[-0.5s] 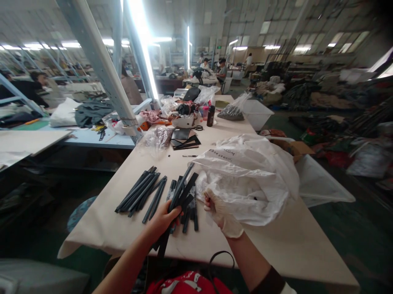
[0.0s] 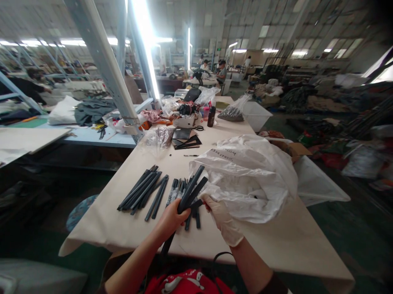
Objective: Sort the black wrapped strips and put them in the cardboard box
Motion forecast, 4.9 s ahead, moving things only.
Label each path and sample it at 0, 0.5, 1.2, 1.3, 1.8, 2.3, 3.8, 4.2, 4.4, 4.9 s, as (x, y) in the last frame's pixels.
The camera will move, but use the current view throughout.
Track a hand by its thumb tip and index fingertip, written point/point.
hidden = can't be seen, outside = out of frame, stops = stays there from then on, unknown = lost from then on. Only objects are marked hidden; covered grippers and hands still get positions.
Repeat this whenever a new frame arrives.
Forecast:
bunch of black strips: (185, 200) (181, 206) (178, 204) (178, 201) (165, 205) (179, 198) (180, 204) (181, 220) (174, 218) (177, 228)
clear plastic sleeves: (205, 203) (201, 208) (192, 210) (187, 208) (185, 206) (194, 192) hidden hidden hidden hidden
left hand: (189, 210)/(187, 210) (182, 216)/(182, 215) (179, 215)/(178, 215) (177, 212)/(176, 215) (173, 214)/(168, 218) (180, 209)/(178, 212) (185, 211)/(182, 214) (182, 230)/(178, 233) (177, 230)/(173, 232) (179, 242)/(176, 243)
right hand: (203, 194)/(207, 204) (201, 198)/(200, 205) (188, 207)/(191, 215) (187, 207)/(190, 213) (192, 195)/(191, 207) (189, 197)/(184, 202) (208, 192)/(210, 200) (210, 194)/(209, 202) (205, 201)/(206, 205) (211, 204)/(213, 214)

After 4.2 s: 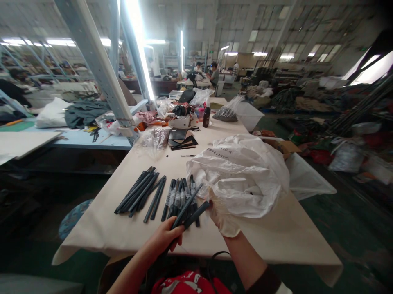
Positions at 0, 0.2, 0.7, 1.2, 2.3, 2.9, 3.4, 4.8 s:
bunch of black strips: (182, 216) (175, 215) (179, 225) (172, 226) (180, 212) (193, 196) (180, 201) (184, 209)
left hand: (183, 227)/(180, 230) (178, 226)/(175, 229) (182, 238)/(178, 239) (177, 235)/(174, 237) (184, 219)/(182, 225) (197, 198)/(195, 201) (186, 206)/(185, 207) (191, 214)/(188, 221)
right hand: (209, 190)/(209, 199) (205, 197)/(206, 202) (211, 199)/(212, 209) (199, 208)/(202, 217) (193, 201)/(190, 212) unknown

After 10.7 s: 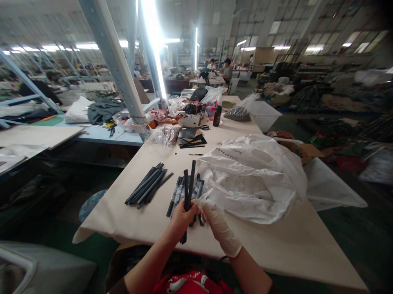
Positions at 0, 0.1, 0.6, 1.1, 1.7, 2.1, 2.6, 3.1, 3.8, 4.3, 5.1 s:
pair of black strips: (187, 200) (187, 201) (192, 210) (194, 214) (192, 222) (191, 222) (186, 224) (190, 213) (188, 216) (183, 197) (193, 211)
left hand: (199, 206)/(195, 209) (197, 204)/(194, 207) (190, 223)/(191, 227) (192, 225)/(192, 231) (190, 235)/(193, 242) (190, 232)/(191, 238) (184, 235)/(184, 244) (191, 224)/(188, 226) (187, 225)/(183, 230) (186, 194)/(187, 199) (196, 214)/(197, 221)
right hand: (201, 202)/(197, 208) (200, 202)/(197, 208) (220, 184)/(221, 193) (220, 188)/(224, 200) (225, 190)/(226, 200) (212, 199)/(214, 206) (211, 199)/(212, 207) (192, 215)/(190, 210) (199, 205)/(199, 212) (205, 187)/(203, 189) (211, 184)/(213, 191)

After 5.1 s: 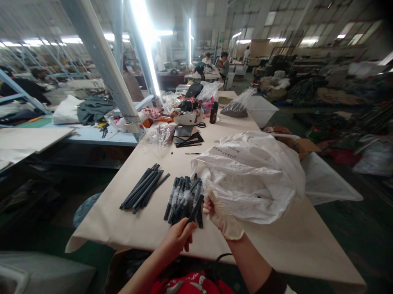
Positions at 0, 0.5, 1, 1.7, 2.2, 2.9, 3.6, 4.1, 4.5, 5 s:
pair of black strips: (189, 222) (193, 237) (200, 214) (193, 208) (187, 194) hidden hidden hidden hidden hidden
handful of black strips: hidden hidden hidden hidden (150, 184) (160, 192) (172, 211) (174, 225) (177, 219) (167, 224)
left hand: (193, 225)/(194, 233) (194, 244)/(197, 252) (186, 230)/(185, 223) (185, 219)/(183, 227) (165, 187)/(165, 185) (163, 194)/(163, 192) (177, 217)/(175, 219) (168, 235)/(168, 230) (177, 229)/(176, 229) (170, 236)/(169, 237)
right hand: (208, 192)/(210, 198) (211, 200)/(213, 208) (201, 206)/(202, 214) (201, 194)/(193, 199) (203, 185)/(199, 187) (200, 182)/(192, 183) (206, 196)/(206, 201) (203, 200)/(204, 206) (189, 220)/(188, 226) (186, 226)/(189, 234)

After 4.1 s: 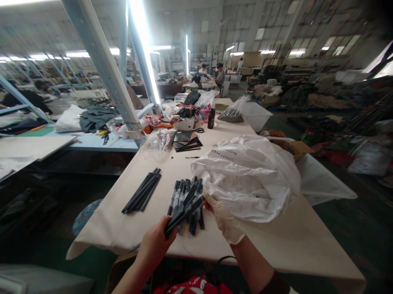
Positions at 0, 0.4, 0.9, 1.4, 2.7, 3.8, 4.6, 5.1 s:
handful of black strips: (178, 219) (181, 212) (172, 217) (178, 210) (179, 193) (195, 205) (187, 240) (188, 225)
clear plastic sleeves: hidden hidden hidden hidden hidden (211, 216) (222, 220) (206, 222)
left hand: (173, 227)/(173, 223) (181, 221)/(180, 222) (176, 227)/(174, 229) (181, 221)/(180, 222) (185, 192)/(184, 199) (198, 214)/(196, 212) (190, 256)/(186, 248) (189, 236)/(187, 231)
right hand: (205, 194)/(205, 200) (192, 212)/(191, 219) (190, 216)/(193, 224) (191, 207)/(182, 205) (230, 175)/(235, 180) (213, 211)/(212, 216) (221, 207)/(222, 213) (202, 220)/(199, 227)

